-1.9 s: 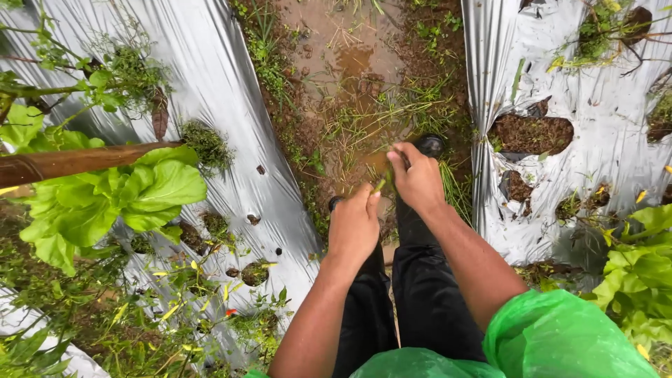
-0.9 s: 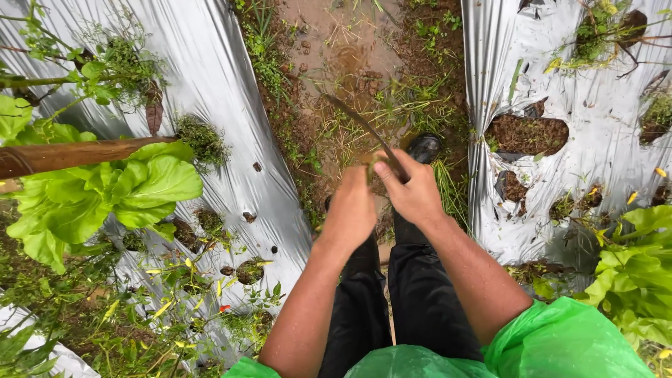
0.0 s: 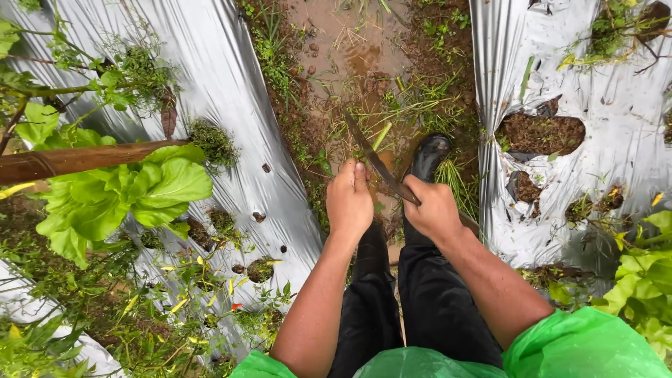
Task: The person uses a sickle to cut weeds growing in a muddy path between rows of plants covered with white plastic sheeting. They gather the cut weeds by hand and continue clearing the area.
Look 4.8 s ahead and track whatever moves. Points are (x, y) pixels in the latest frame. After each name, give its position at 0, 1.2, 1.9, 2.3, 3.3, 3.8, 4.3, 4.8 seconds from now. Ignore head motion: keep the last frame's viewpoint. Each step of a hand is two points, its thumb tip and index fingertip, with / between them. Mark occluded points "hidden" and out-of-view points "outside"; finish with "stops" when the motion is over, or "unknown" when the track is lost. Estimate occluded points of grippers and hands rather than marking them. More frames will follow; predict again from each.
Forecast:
curved sickle: (385, 174) (398, 186) (408, 160) (393, 185) (419, 177) (402, 186) (429, 175) (408, 179)
left hand: (354, 163)/(366, 182) (359, 154)/(362, 155) (352, 147)/(359, 143) (359, 154)/(354, 165) (350, 141)/(356, 143) (352, 148)/(359, 151) (358, 133)/(366, 136) (362, 146)/(374, 147)
right hand: (405, 186)/(404, 190) (420, 195)/(416, 198) (413, 173)/(415, 181) (420, 200)/(422, 218) (428, 193)/(428, 205) (423, 204)/(426, 225) (434, 187)/(436, 204) (425, 194)/(430, 217)

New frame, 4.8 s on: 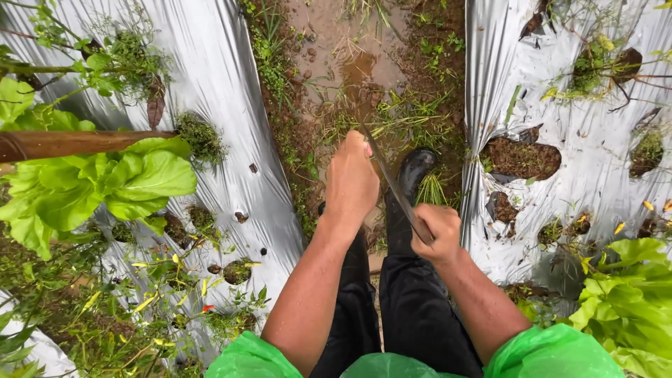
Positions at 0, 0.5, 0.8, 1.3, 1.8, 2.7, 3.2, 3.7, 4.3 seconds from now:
curved sickle: (397, 191) (422, 182) (403, 178) (421, 169) (399, 176) (411, 174) (435, 159) (444, 154) (466, 143)
left hand: (356, 155)/(367, 157) (354, 139)/(358, 128) (358, 132)/(357, 134) (355, 128)/(363, 135) (359, 153)/(362, 140) (375, 134)/(384, 142) (389, 104)/(396, 121) (407, 95)/(408, 109) (417, 68)/(421, 89)
right hand: (411, 207)/(415, 230) (427, 192)/(423, 208) (412, 191)/(418, 207) (423, 182)/(418, 182) (409, 191)/(412, 209) (424, 194)/(429, 212) (442, 167)/(435, 180) (464, 168)/(466, 191) (467, 143)/(463, 149)

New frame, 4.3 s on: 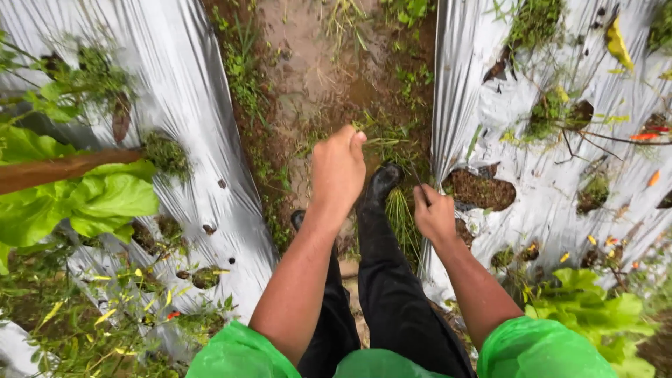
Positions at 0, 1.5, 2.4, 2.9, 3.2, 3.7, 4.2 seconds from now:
curved sickle: (419, 186) (367, 159) (335, 156) (342, 81) (332, 41) (310, 33) (303, 29)
left hand: (361, 133)/(365, 150) (306, 186)/(298, 182) (277, 185)/(280, 188) (289, 126)/(289, 131) (276, 94)/(280, 97) (254, 78)/(254, 87) (249, 73)/(242, 81)
right hand: (418, 188)/(417, 190) (355, 174)/(373, 167) (329, 165)/(340, 168) (350, 103)/(350, 97) (345, 56)/(344, 59) (323, 46)/(333, 56) (315, 40)/(316, 42)

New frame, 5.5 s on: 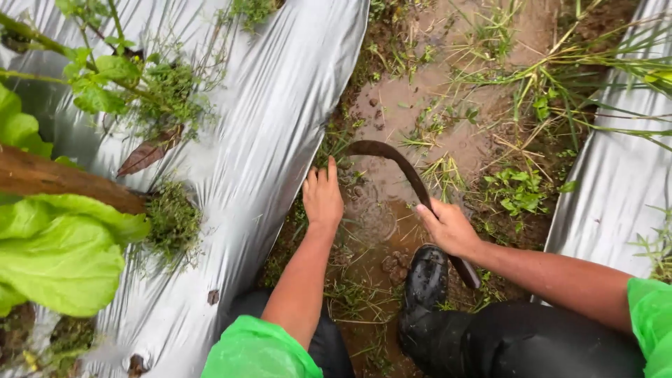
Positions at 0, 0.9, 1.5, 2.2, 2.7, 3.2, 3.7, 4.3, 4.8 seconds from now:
curved sickle: (416, 183) (379, 196) (373, 197) (374, 191) (368, 194) (374, 196) (381, 193) (391, 193) (375, 192)
bunch of thin grassy weeds: (336, 144) (336, 144) (336, 144) (336, 144) (336, 144) (336, 144) (336, 144) (314, 196) (314, 203)
left hand: (331, 187)/(329, 160) (327, 204)/(313, 209) (312, 205)/(321, 208) (309, 209)/(291, 211) (322, 204)/(309, 211) (316, 216)/(315, 216) (326, 212)/(306, 209) (328, 198)/(324, 205) (319, 207)/(335, 211)
right hand: (421, 207)/(424, 228) (391, 216)/(400, 221) (384, 215)/(395, 222) (391, 205)/(398, 212) (384, 209)/(393, 214) (399, 209)/(399, 208) (403, 205)/(403, 198) (406, 209)/(415, 216) (391, 204)/(398, 207)

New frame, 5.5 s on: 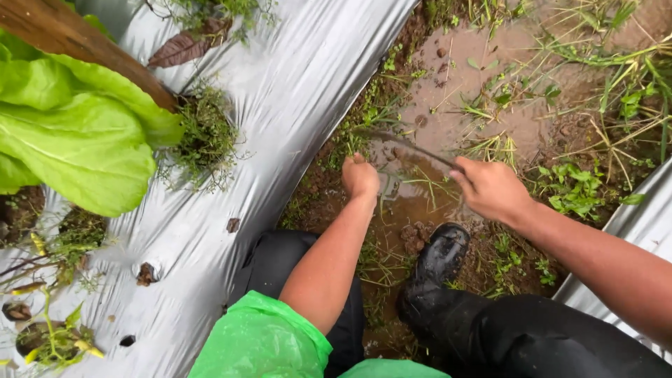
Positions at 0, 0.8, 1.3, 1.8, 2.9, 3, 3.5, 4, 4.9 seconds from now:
curved sickle: (433, 155) (439, 143) (434, 156) (436, 157) (429, 144) (428, 143) (427, 138) (429, 141) (430, 135)
bunch of thin grassy weeds: (365, 160) (368, 161) (366, 161) (366, 159) (374, 183) stops
left hand: (356, 154)/(351, 159) (358, 160)/(369, 168) (355, 153)/(337, 160) (352, 148)/(338, 158) (350, 147)/(351, 156) (349, 149)/(353, 157) (350, 148)/(359, 157) (354, 148)/(363, 157) (351, 151)/(354, 160)
right hand: (455, 178)/(459, 180) (456, 168)/(460, 174) (455, 182)/(452, 181) (452, 183)/(450, 187) (438, 169)/(444, 179) (438, 169)/(444, 178) (435, 167)/(441, 187) (435, 172)/(438, 184) (438, 164)/(443, 182)

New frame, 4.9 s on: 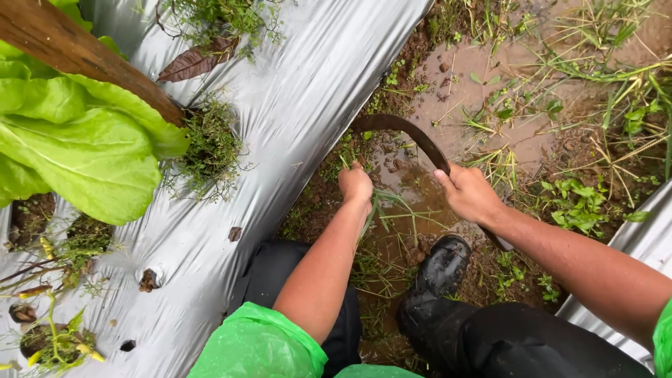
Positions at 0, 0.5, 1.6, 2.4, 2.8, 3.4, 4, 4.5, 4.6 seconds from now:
curved sickle: (430, 149) (420, 160) (440, 157) (436, 185) (572, 171) (611, 238) (572, 224) (562, 228) (584, 230)
bunch of thin grassy weeds: (379, 195) (378, 196) (387, 210) (394, 225) hidden hidden hidden hidden hidden
tuft of pale green grass: (498, 165) (498, 165) (498, 165) (498, 165) (498, 165) (503, 187) (506, 175) stops
left hand: (353, 163)/(356, 171) (353, 164)/(360, 171) (365, 176)/(360, 182) (394, 202)/(378, 200) (427, 202)/(411, 179) (505, 173)/(498, 154) (497, 154)/(484, 160) (491, 164)/(477, 174) (490, 160)/(478, 172)
right hand: (438, 178)/(444, 196) (431, 186)/(434, 202) (457, 180)/(462, 200) (451, 206)/(454, 205) (543, 201)/(523, 215) (583, 264)/(574, 253) (558, 251)/(545, 242) (545, 250)/(530, 245) (557, 250)/(542, 245)

